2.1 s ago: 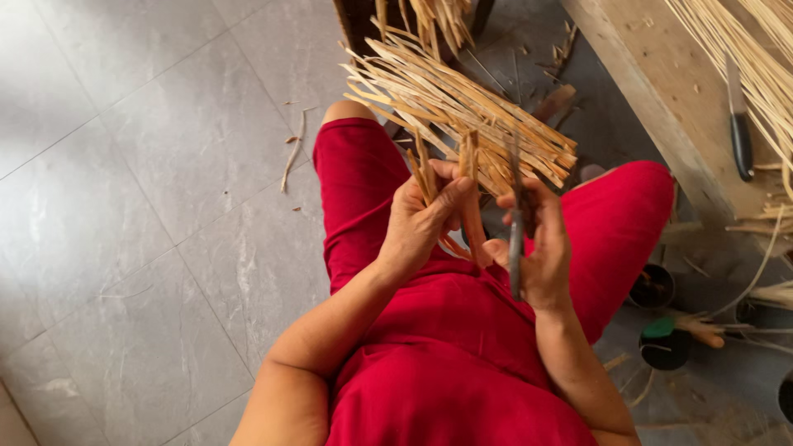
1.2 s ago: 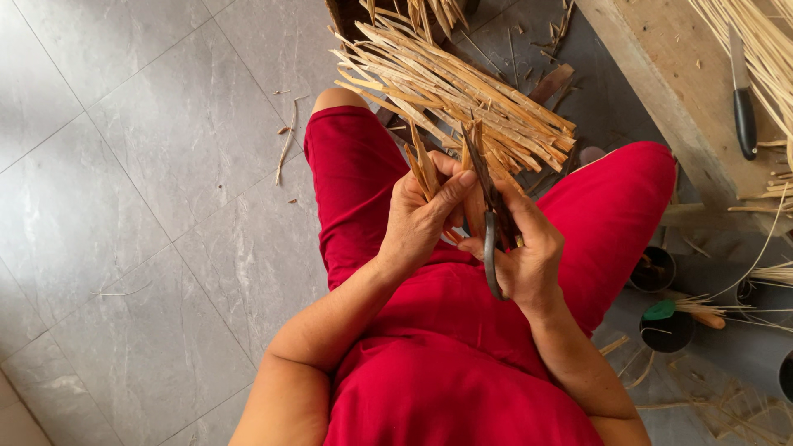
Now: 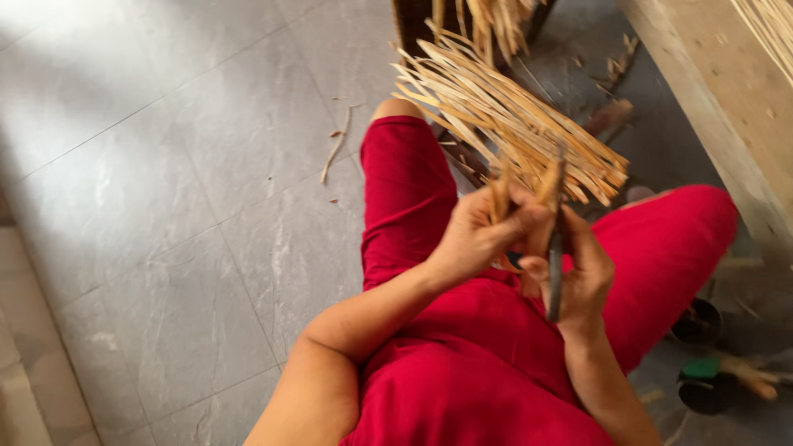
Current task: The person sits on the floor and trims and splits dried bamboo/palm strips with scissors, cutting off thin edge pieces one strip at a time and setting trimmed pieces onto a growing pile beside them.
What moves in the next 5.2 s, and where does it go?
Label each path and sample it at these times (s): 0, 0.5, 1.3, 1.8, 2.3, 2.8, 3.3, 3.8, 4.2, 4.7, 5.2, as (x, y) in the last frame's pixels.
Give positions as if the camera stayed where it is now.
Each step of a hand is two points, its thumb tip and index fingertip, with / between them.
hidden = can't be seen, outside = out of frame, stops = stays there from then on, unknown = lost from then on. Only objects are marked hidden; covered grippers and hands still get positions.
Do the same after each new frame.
metal scissors: (556, 223) (573, 215) (554, 237) (541, 245) (546, 241) (594, 213) (632, 211) (629, 211) (628, 209) (618, 200) (612, 178)
bunch of dried palm strips: (506, 208) (491, 208) (481, 203) (485, 206) (491, 210) (470, 180) (503, 157) (493, 189) (501, 162) (508, 208) (514, 232)
left hand: (536, 211)/(533, 214) (524, 207)/(526, 211) (515, 203)/(513, 201) (520, 212)/(519, 211) (528, 218)/(525, 217) (495, 174)/(496, 175) (517, 152)/(518, 150) (500, 185)/(514, 179) (492, 164)/(488, 162) (515, 215)/(509, 198) (526, 232)/(518, 209)
right hand: (526, 264)/(556, 207) (532, 248)/(553, 214) (523, 270)/(536, 215) (513, 278)/(536, 219) (522, 270)/(531, 223) (573, 245)/(565, 216) (633, 210)/(613, 200) (628, 210)/(606, 205) (627, 210)/(605, 205) (576, 203)/(599, 185) (552, 188)/(594, 171)

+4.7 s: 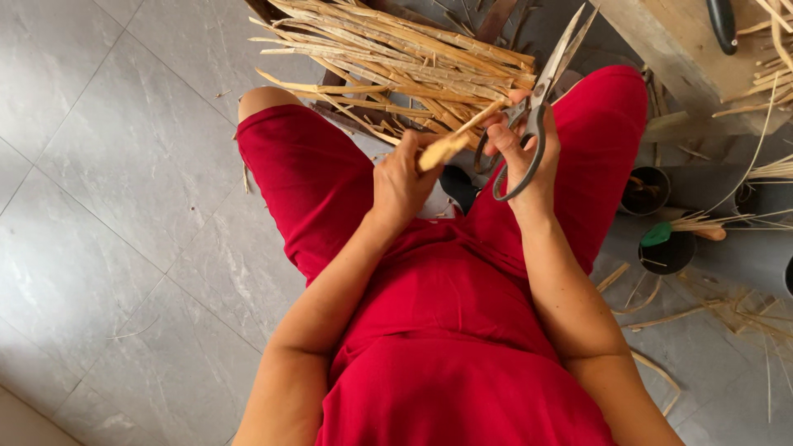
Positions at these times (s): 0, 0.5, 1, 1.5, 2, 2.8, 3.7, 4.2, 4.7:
metal scissors: (534, 107) (514, 94) (568, 79) (462, 164) (464, 161) (490, 141) (468, 165) (462, 166) (469, 159)
bunch of dried palm strips: (434, 154) (441, 183) (424, 168) (391, 150) (391, 153) (397, 158) (386, 156) (391, 152) (401, 158)
left hand: (443, 157)/(430, 143) (454, 177)/(435, 159) (458, 178)/(452, 178) (431, 142)/(429, 141) (433, 151)/(431, 148) (444, 160)/(445, 156) (430, 148)/(430, 139) (435, 148)/(435, 149) (440, 157)/(439, 160)
right hand: (493, 126)/(512, 97) (460, 125)/(492, 93) (504, 117)/(538, 61) (426, 196)/(457, 128) (426, 192)/(451, 140) (465, 185)/(471, 136) (442, 205)/(450, 147) (438, 201)/(447, 153) (447, 193)/(452, 156)

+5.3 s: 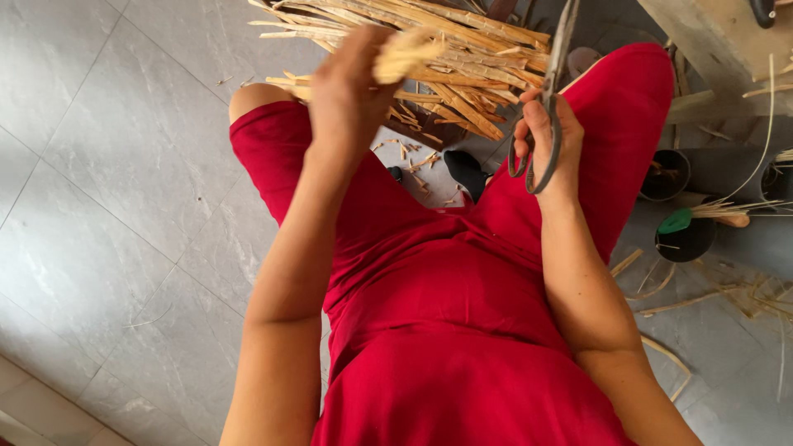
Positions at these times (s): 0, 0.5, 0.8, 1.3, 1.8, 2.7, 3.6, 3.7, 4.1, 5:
metal scissors: (548, 102) (540, 105) (539, 100) (571, 82) (553, 85) (469, 160) (479, 162) (479, 159) (498, 152) (488, 149)
bunch of dried palm strips: (390, 62) (426, 93) (425, 90) (450, 125) (474, 119) (400, 139) (409, 150) (408, 151) (407, 151) (401, 142)
left hand: (405, 65)/(385, 50) (438, 87)/(444, 74) (438, 86)/(441, 73) (466, 134)/(458, 120) (492, 139)/(491, 118) (439, 127)/(444, 141) (453, 147)/(456, 151) (452, 148)/(456, 150) (452, 147)/(457, 151) (444, 139)/(445, 128)
right hand: (529, 100)/(523, 98) (527, 101)/(516, 104) (525, 101)/(514, 102) (532, 112)/(550, 71) (501, 123)/(531, 83) (438, 203)/(468, 127) (448, 199)/(466, 142) (450, 195)/(468, 142) (461, 184)/(477, 140) (468, 191)/(466, 133)

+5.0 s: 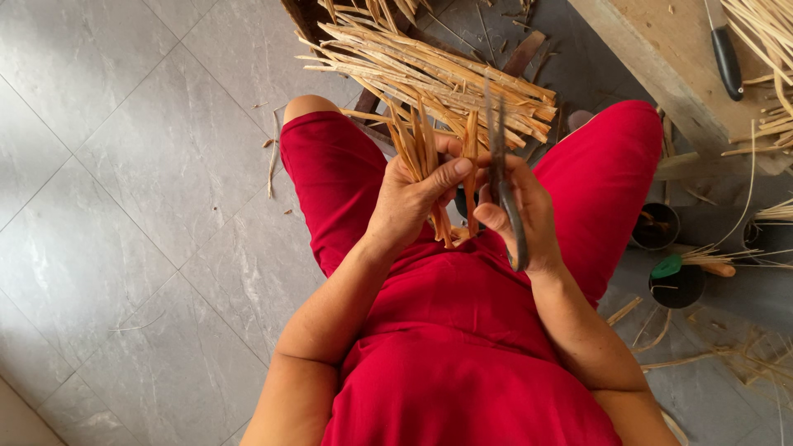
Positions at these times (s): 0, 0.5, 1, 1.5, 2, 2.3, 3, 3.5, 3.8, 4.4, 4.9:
metal scissors: (499, 176) (487, 186) (493, 185) (560, 152) (557, 149) (556, 153) (562, 144) (545, 141) (528, 160) (508, 175) (509, 174)
bunch of dried palm strips: (423, 161) (426, 160) (433, 163) (360, 124) (427, 148) (446, 161) (471, 110) (437, 90) (437, 138) (447, 154) (444, 156)
left hand: (462, 162)/(463, 154) (465, 163)/(467, 167) (475, 170)/(477, 174) (388, 115)/(382, 103) (466, 138)/(475, 138) (473, 155)/(485, 143) (481, 118)/(480, 95) (473, 92)/(472, 61) (471, 141)/(470, 121) (481, 157)/(484, 144) (480, 164)/(485, 157)
right hand: (480, 210)/(480, 162) (462, 222)/(476, 165) (472, 220)/(482, 172) (545, 165)/(533, 153) (554, 144)/(538, 149) (552, 149)/(536, 155) (562, 140)/(540, 144) (519, 162)/(541, 127) (492, 212)/(533, 136) (477, 214)/(513, 146) (480, 214)/(515, 151)

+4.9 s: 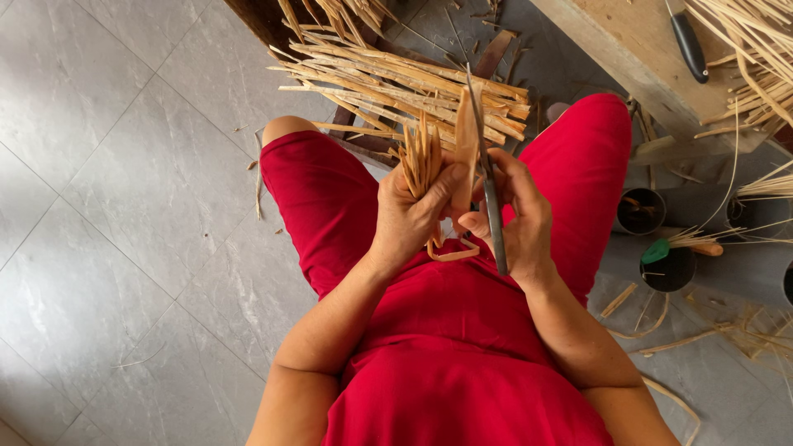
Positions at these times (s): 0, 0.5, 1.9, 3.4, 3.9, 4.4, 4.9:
metal scissors: (487, 177) (504, 161) (476, 185) (532, 149) (524, 153) (530, 142) (527, 124)
bunch of dried palm strips: (421, 166) (418, 168) (414, 164) (397, 144) (412, 144) (398, 154) (408, 176)
left hand: (457, 171)/(462, 163) (453, 172)/(465, 172) (454, 167)/(456, 169) (428, 136)/(431, 132) (428, 139)/(421, 134) (423, 159)/(422, 164) (436, 186)/(433, 168)
right hand: (463, 220)/(491, 153) (474, 203)/(494, 148) (467, 220)/(466, 166) (530, 147)/(517, 142) (520, 151)/(510, 147) (501, 156)/(515, 130) (485, 161)/(507, 115)

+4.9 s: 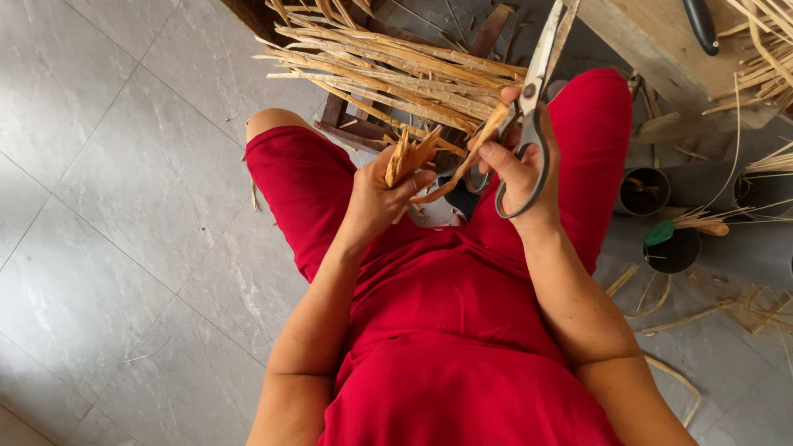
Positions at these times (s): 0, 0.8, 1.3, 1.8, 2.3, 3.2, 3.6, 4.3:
metal scissors: (527, 105) (540, 95) (455, 171) (450, 168) (455, 168) (471, 147) (473, 147) (457, 172)
bunch of dried palm strips: (404, 164) (426, 180) (393, 153) (388, 151) (394, 155) stops
left hand: (433, 173)/(430, 155) (453, 201)/(456, 200) (426, 151)/(425, 150) (423, 147)/(422, 148) (430, 154)/(431, 152) (427, 158)/(440, 145) (432, 159)/(447, 143) (435, 156)/(436, 156)
right hand: (483, 146)/(506, 97) (496, 122)/(521, 82) (430, 212)/(455, 146) (425, 207)/(449, 150) (433, 204)/(452, 146) (449, 190)/(451, 149) (463, 184)/(456, 148) (447, 207)/(448, 155)

